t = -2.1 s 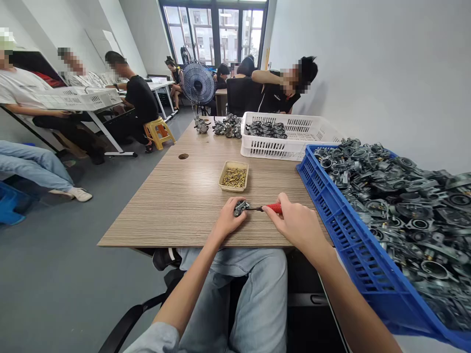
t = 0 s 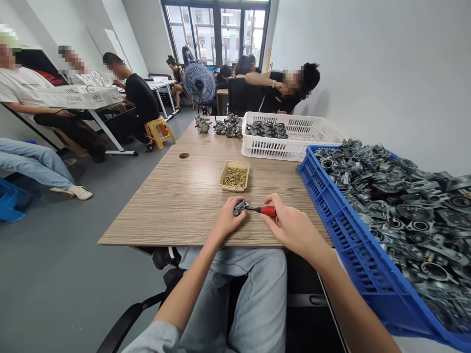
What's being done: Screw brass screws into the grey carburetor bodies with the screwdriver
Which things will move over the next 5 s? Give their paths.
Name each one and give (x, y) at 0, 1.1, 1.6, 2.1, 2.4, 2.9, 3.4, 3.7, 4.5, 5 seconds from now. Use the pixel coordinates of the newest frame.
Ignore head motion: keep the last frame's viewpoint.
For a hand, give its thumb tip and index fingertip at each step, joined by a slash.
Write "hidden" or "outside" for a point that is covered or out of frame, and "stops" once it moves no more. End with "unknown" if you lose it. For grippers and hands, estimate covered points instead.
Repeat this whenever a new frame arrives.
right hand: (264, 215)/(266, 208) (262, 211)/(270, 207) (265, 212)/(268, 211) (265, 209)/(274, 211) (267, 216)/(269, 211) (266, 212)/(274, 210) (266, 208)/(279, 212) (264, 209)/(274, 210) (267, 212)/(271, 210) (266, 208)/(276, 211)

